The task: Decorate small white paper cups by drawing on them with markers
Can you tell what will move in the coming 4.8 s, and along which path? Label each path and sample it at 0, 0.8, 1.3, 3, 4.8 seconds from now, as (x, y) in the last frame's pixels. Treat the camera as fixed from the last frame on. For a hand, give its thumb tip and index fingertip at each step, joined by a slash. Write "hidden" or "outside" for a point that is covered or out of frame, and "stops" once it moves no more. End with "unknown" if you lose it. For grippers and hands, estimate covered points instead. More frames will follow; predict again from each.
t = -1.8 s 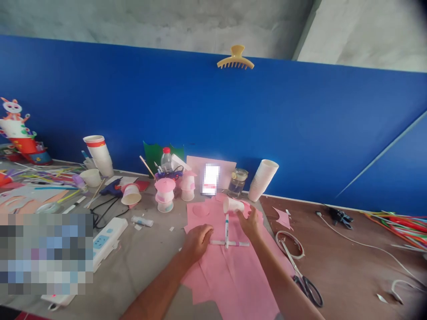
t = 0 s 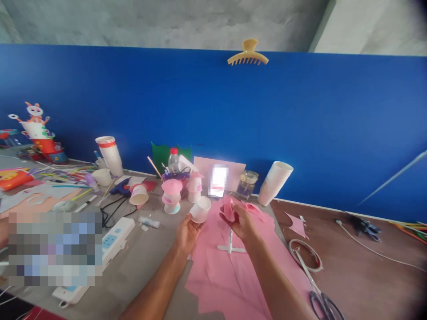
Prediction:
small white paper cup: (200, 210) (221, 224) (220, 228) hidden (225, 228)
round pink paper piece: (229, 210) (236, 222) (233, 226) hidden hidden
white glue tube: (149, 222) (149, 222) (149, 222) (193, 213) (235, 237)
left hand: (192, 214)/(194, 210) (215, 225)/(214, 225) (215, 225)/(215, 225) (202, 217)/(201, 213) (221, 232)/(224, 219)
right hand: (232, 203)/(228, 203) (247, 218)/(238, 209) (231, 230)/(231, 215) (189, 217)/(185, 211) (224, 237)/(223, 219)

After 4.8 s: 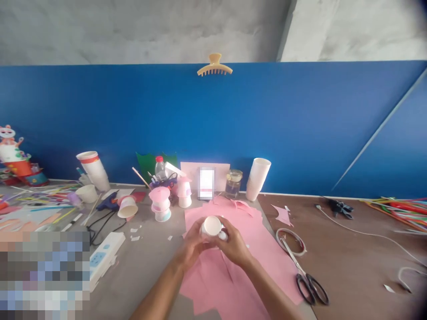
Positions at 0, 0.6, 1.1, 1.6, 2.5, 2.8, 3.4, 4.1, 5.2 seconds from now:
small white paper cup: (212, 228) (207, 230) (195, 221) (184, 218) (205, 229) (208, 227) stops
round pink paper piece: hidden hidden (202, 228) (204, 227) (222, 220) (227, 218) stops
white glue tube: (223, 235) (233, 226) (228, 228) (216, 239) (231, 224) (218, 238) (221, 236) (226, 233) (228, 233)
left hand: (208, 232)/(211, 219) (212, 240)/(207, 221) (197, 223)/(192, 214) (190, 219)/(182, 210) (206, 237)/(201, 219) (201, 238)/(197, 221) (217, 244)/(214, 242) (221, 247)/(217, 247) (219, 241)/(220, 261)
right hand: (213, 237)/(211, 219) (229, 228)/(224, 222) (221, 228)/(219, 227) (216, 241)/(209, 230) (229, 227)/(227, 217) (222, 240)/(214, 228) (226, 228)/(223, 229) (216, 232)/(219, 242) (221, 230)/(223, 243)

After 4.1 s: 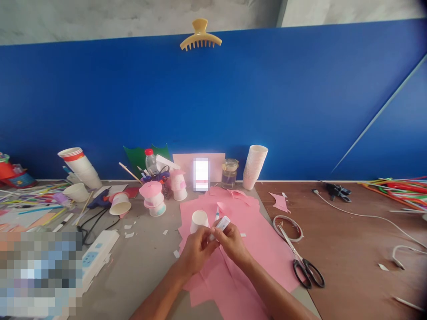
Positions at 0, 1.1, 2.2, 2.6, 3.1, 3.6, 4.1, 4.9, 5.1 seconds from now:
white glue tube: (220, 227) (223, 227) (247, 208) (236, 213) (225, 217) (226, 218) (226, 218) (214, 232) (212, 231)
left hand: (216, 239)/(212, 240) (214, 235)/(215, 254) (206, 228)/(210, 231) (196, 224)/(190, 212) (209, 232)/(203, 216) (209, 233)/(203, 218) (206, 226)/(196, 211) (209, 239)/(208, 233) (208, 236)/(207, 232)
right hand: (210, 226)/(214, 236) (215, 223)/(218, 236) (244, 201)/(245, 211) (234, 209)/(229, 209) (225, 215)/(220, 212) (227, 212)/(222, 215) (229, 213)/(221, 215) (224, 217)/(213, 226) (221, 218)/(221, 230)

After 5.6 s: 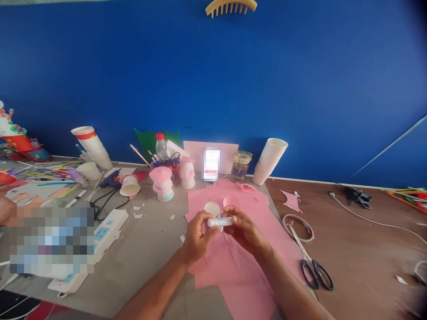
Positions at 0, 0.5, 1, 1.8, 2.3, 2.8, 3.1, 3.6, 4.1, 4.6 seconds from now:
white glue tube: (221, 221) (221, 222) (219, 223) (219, 223) (222, 225) (240, 205) (225, 201) (220, 199) stops
left hand: (216, 225)/(214, 221) (217, 225)/(215, 221) (216, 226)/(214, 223) (216, 225)/(214, 222) (220, 230)/(216, 222) (221, 227)/(204, 198) (220, 225)/(212, 207) (216, 222)/(214, 211) stops
right hand: (233, 217)/(227, 212) (231, 208)/(229, 229) (229, 210)/(229, 233) (229, 210)/(229, 230) (231, 229)/(219, 218) (236, 209)/(237, 202) (221, 202)/(221, 200) (216, 195)/(216, 203) (212, 199)/(213, 201) (215, 197)/(216, 200)

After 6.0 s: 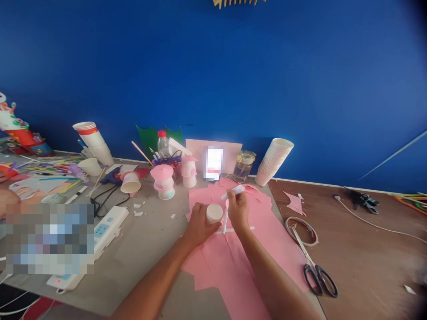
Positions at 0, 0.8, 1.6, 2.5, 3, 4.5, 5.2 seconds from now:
white glue tube: (234, 191) (215, 203) (211, 206) (210, 206) (223, 196) (228, 204) (236, 199)
right hand: (229, 188)/(229, 196) (211, 203)/(217, 213) (208, 208)/(207, 209) (209, 208)/(206, 209) (218, 196)/(223, 202) (228, 209)/(226, 202) (240, 196)/(235, 198)

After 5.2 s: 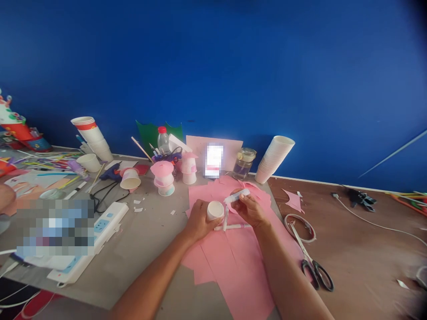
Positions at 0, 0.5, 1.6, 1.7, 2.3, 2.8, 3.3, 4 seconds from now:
white glue tube: (237, 196) (238, 194) (233, 192) (236, 193) (226, 195) (226, 196) (230, 193) (228, 196)
right hand: (241, 193)/(235, 195) (238, 189)/(237, 196) (227, 191)/(235, 200) (232, 189)/(237, 199) (222, 194)/(223, 198) (220, 196)/(231, 205) (224, 193)/(226, 200) (224, 199)/(233, 207)

